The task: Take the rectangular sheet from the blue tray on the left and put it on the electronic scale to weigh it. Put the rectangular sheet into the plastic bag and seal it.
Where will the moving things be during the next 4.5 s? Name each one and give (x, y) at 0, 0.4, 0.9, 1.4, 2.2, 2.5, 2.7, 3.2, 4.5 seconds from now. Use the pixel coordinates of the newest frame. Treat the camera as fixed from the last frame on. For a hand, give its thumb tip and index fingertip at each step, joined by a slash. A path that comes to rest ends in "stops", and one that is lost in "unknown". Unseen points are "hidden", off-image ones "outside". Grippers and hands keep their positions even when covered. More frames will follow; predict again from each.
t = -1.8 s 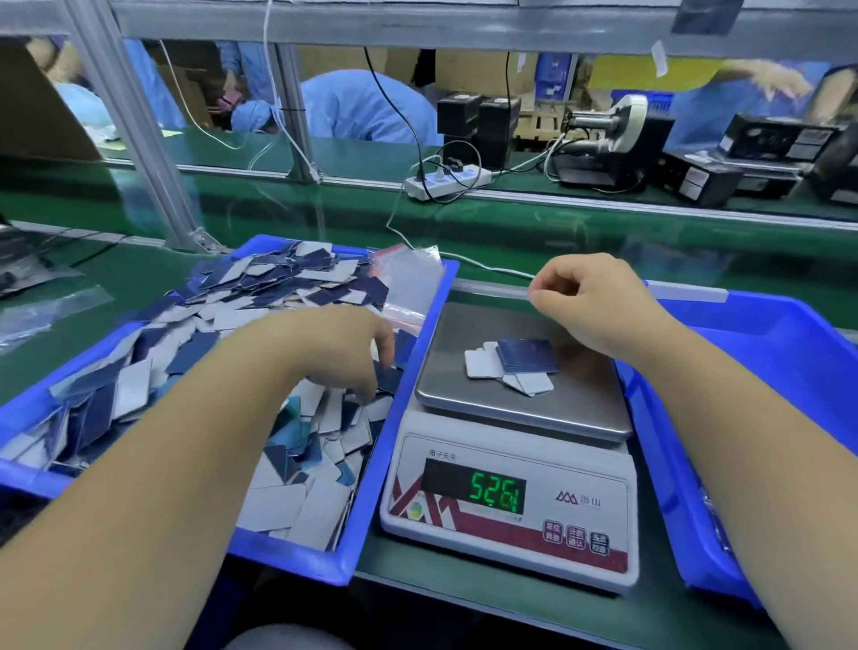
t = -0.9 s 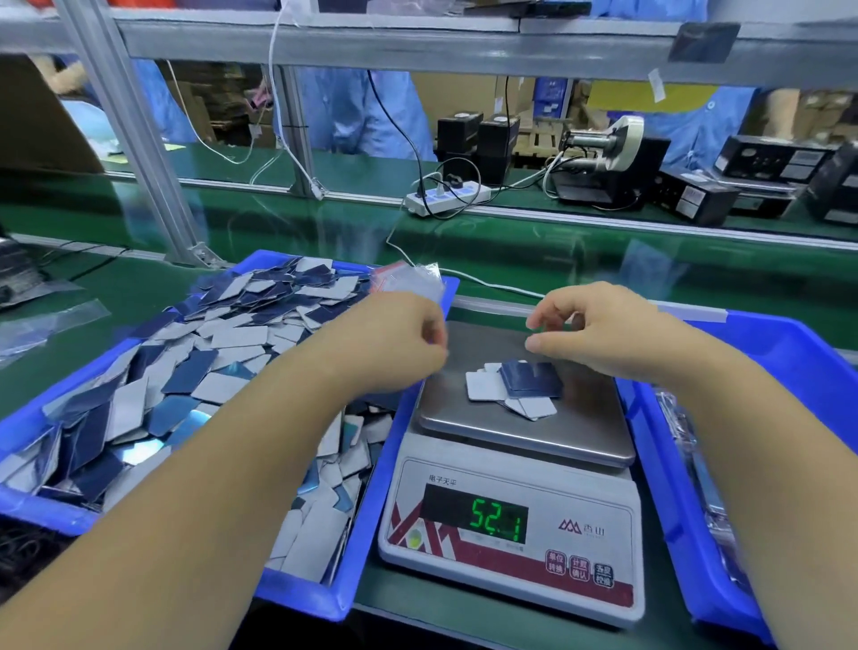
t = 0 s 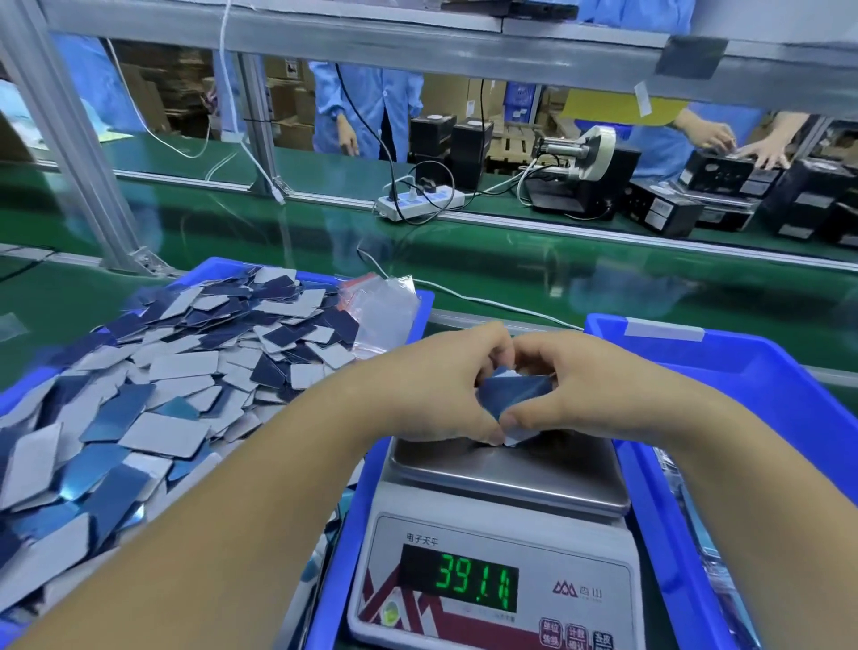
stack of blue and white rectangular sheets: (512, 398) (505, 370) (500, 358) (496, 362) (489, 359) (499, 358) (515, 365) (516, 365) (492, 363)
left hand: (513, 436)/(507, 373) (486, 382)/(502, 341) (485, 369)/(501, 340) (485, 335)/(496, 338) (458, 348)/(459, 352) (467, 358)/(498, 301) (488, 387)/(529, 299) (495, 393)/(537, 295) (366, 345)/(354, 343)
right hand: (502, 426)/(489, 384) (493, 393)/(478, 347) (491, 381)/(482, 338) (490, 374)/(481, 336) (495, 366)/(485, 355) (494, 370)/(483, 362) (498, 374)/(468, 352) (492, 381)/(454, 365) (499, 364)/(488, 333)

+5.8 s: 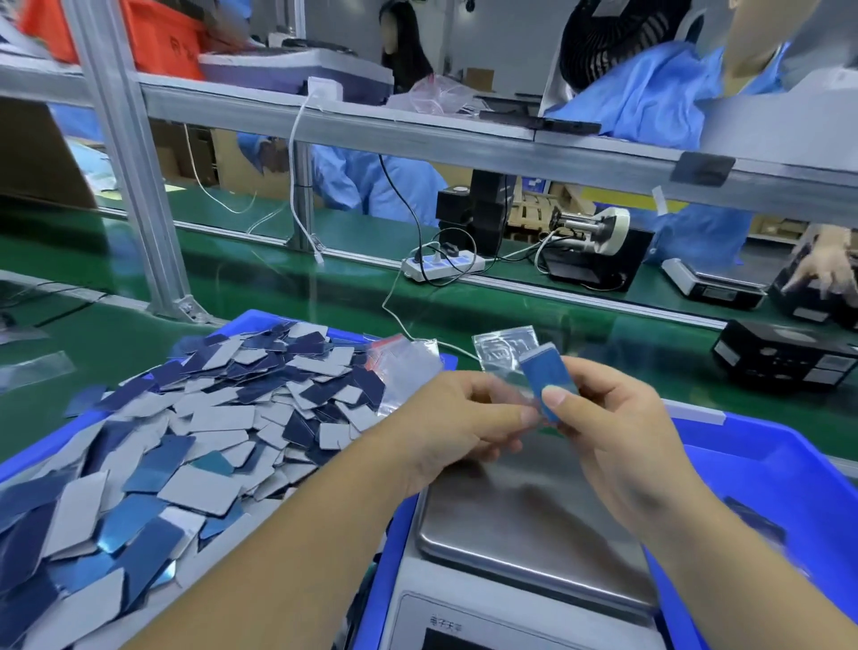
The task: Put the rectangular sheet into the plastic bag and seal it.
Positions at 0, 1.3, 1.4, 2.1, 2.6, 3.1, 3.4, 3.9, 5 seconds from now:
stack of blue and white rectangular sheets: (550, 381) (515, 447) (516, 449) (525, 399) (525, 396) (524, 397) (518, 385) (501, 377) (536, 376)
small clear zip bag: (507, 359) (443, 353) (452, 353) (465, 362) (476, 362) (496, 356) (473, 342) (491, 348) (523, 349)
left hand: (545, 416)/(539, 414) (489, 396)/(472, 392) (497, 394)/(488, 400) (485, 342)/(480, 378) (511, 353)/(499, 383) (531, 391)/(535, 390) (518, 368)/(516, 374) (530, 380)/(529, 380) (525, 369)/(522, 369)
right hand: (540, 395)/(528, 368) (515, 454)/(493, 447) (515, 454)/(495, 449) (521, 414)/(506, 395) (518, 408)/(506, 393) (512, 414)/(530, 376) (518, 406)/(529, 379) (530, 399)/(537, 387) (545, 388)/(559, 383)

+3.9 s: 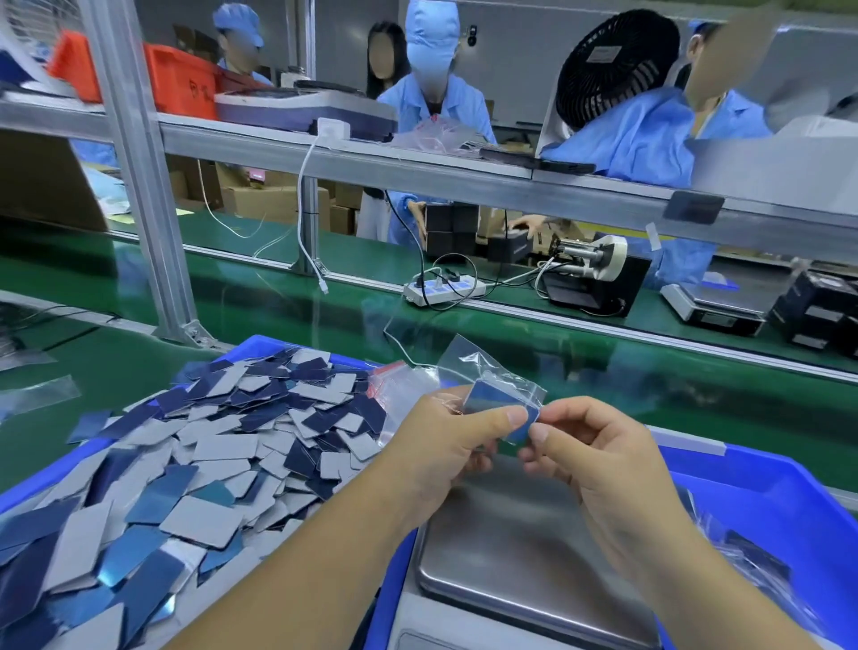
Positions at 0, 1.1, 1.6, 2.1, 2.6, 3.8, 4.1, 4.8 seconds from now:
stack of blue and white rectangular sheets: (500, 410) (534, 410) (528, 404) (516, 414) (531, 442) (518, 471) (532, 474) (527, 482)
small clear zip bag: (491, 382) (522, 383) (520, 386) (517, 407) (529, 430) (517, 457) (529, 460) (525, 466)
left hand: (529, 415)/(527, 414) (523, 403)/(521, 403) (527, 408)/(509, 422) (540, 433)/(549, 420) (540, 456)/(553, 429) (529, 427)/(530, 418) (524, 437)/(518, 433) (521, 431)/(523, 437)
right hand: (529, 433)/(535, 421) (544, 422)/(557, 417) (541, 426)/(546, 410) (533, 430)/(547, 412) (556, 422)/(553, 409) (541, 432)/(547, 409) (558, 435)/(560, 411) (532, 438)/(550, 425)

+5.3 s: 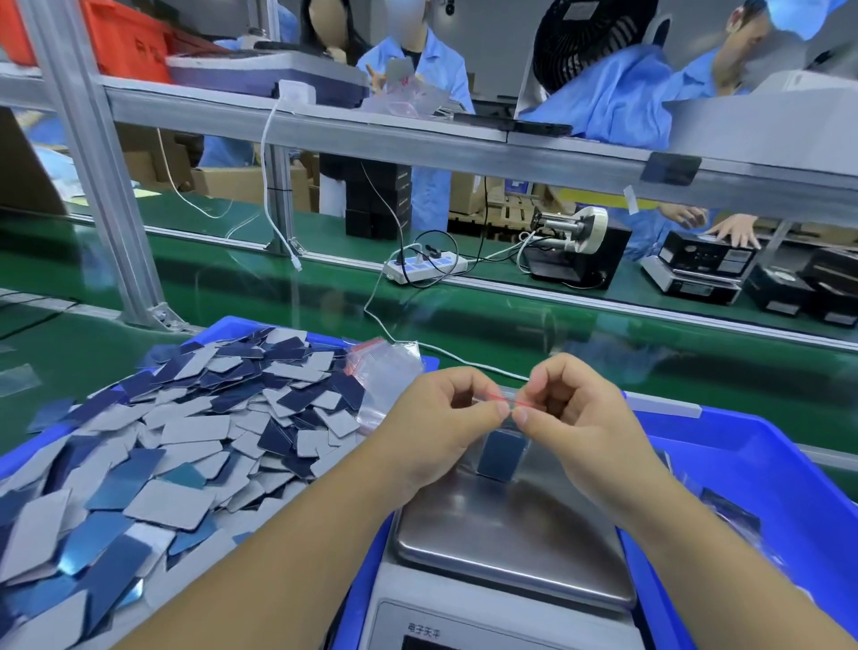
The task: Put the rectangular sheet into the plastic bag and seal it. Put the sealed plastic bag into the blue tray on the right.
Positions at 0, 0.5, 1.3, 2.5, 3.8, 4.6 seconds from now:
stack of blue and white rectangular sheets: (501, 454) (489, 451) (506, 445) (500, 481) (721, 492) hidden
small clear zip bag: (499, 440) (489, 437) (502, 431) (498, 495) (702, 505) hidden
left hand: (511, 407)/(512, 410) (503, 405)/(500, 412) (499, 401)/(490, 398) (462, 399)/(470, 392) (585, 478)/(599, 491) (364, 390)/(355, 417)
right hand: (513, 414)/(527, 398) (517, 409)/(535, 394) (521, 407)/(523, 412) (496, 454)/(513, 463) (690, 517)/(683, 497) (456, 453)/(455, 472)

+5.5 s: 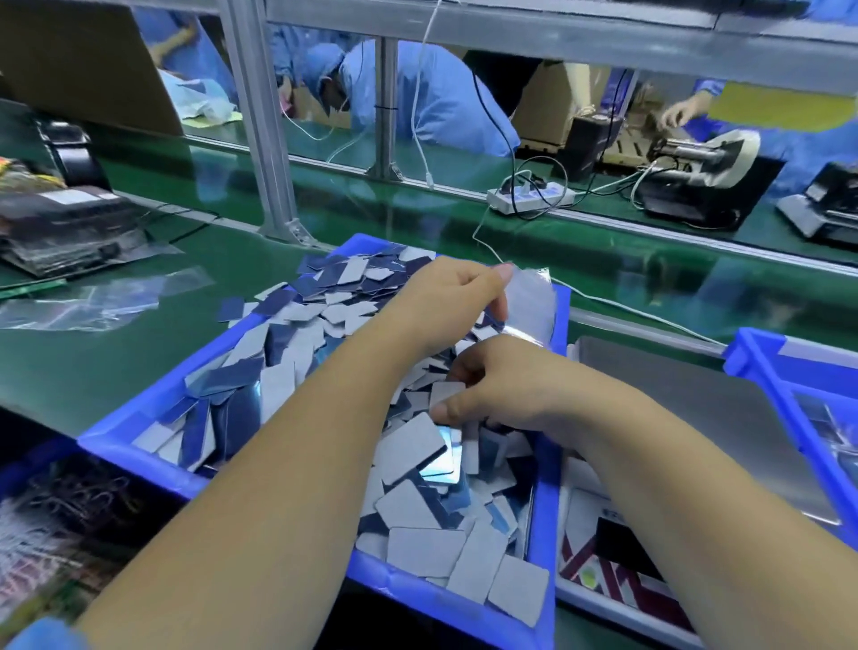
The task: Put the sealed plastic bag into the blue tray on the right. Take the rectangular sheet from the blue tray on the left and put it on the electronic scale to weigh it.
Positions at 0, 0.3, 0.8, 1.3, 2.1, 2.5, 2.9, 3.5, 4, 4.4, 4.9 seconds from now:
bunch of blue and white rectangular sheets: (449, 406) (478, 400) (618, 334) (734, 395) (715, 413) (742, 415) (742, 415) (742, 415) (742, 415) (728, 410) (717, 401)
few blue rectangular sheets: hidden hidden hidden (465, 421) (535, 294) (686, 355) (665, 387) (667, 383) (669, 381) (664, 375) (652, 339)
left hand: (503, 266)/(498, 318) (493, 254)/(491, 304) (527, 342)/(529, 336) (487, 425)/(498, 402) (531, 258)/(545, 254) (683, 321)/(705, 315) (679, 343)/(672, 346) (639, 326)/(657, 340) (693, 412)/(689, 337) (669, 391)/(693, 346) (644, 340)/(688, 320)
right hand: (424, 413)/(451, 397) (458, 398)/(482, 393) (596, 317)/(600, 316) (687, 368)/(691, 349) (673, 384)/(672, 369) (732, 325)/(730, 342) (725, 336)/(722, 351) (730, 339)/(732, 356) (710, 373)/(712, 373) (701, 380)/(712, 373) (707, 381)/(721, 379)

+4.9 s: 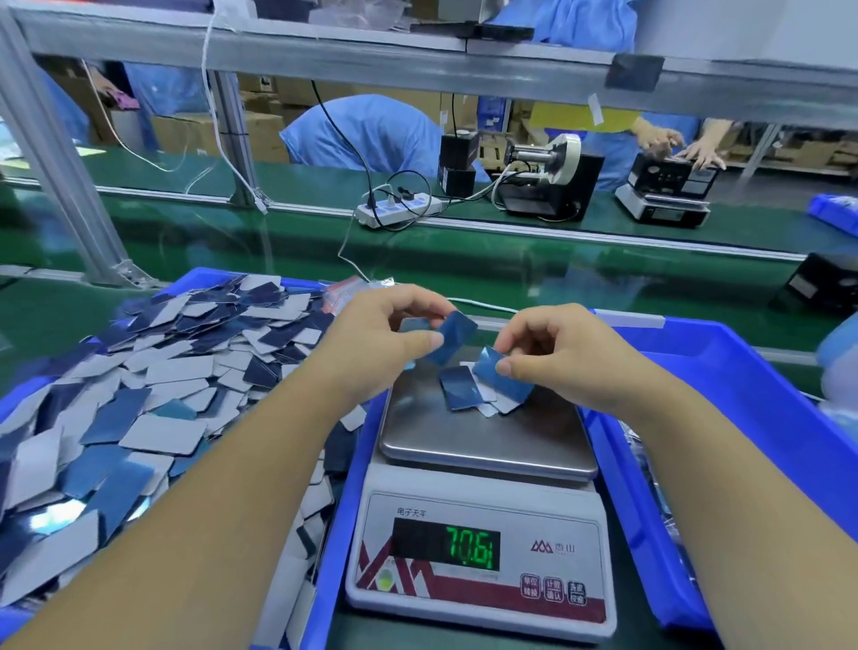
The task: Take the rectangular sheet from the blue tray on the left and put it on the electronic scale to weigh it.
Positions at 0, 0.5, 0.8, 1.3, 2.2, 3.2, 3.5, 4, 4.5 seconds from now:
bunch of blue and white rectangular sheets: (488, 383) (485, 392) (485, 392) (481, 388) (487, 387) (483, 382) (487, 363) (484, 370) (483, 372)
few blue rectangular sheets: (438, 335) (418, 325) (432, 358) hidden hidden hidden hidden hidden hidden
left hand: (437, 337)/(456, 314) (433, 328)/(436, 297) (459, 363)/(470, 332) (365, 337)/(361, 351) (491, 374)/(452, 355) (482, 401)/(465, 368) (481, 382)/(474, 328) (477, 380)/(484, 366) (478, 374)/(475, 374)
right hand: (496, 365)/(501, 361) (505, 320)/(508, 335) (480, 355)/(478, 348) (484, 370)/(493, 371) (486, 394)/(510, 376) (487, 405)/(505, 378) (486, 384)/(507, 357) (477, 391)/(492, 376) (489, 349)/(486, 354)

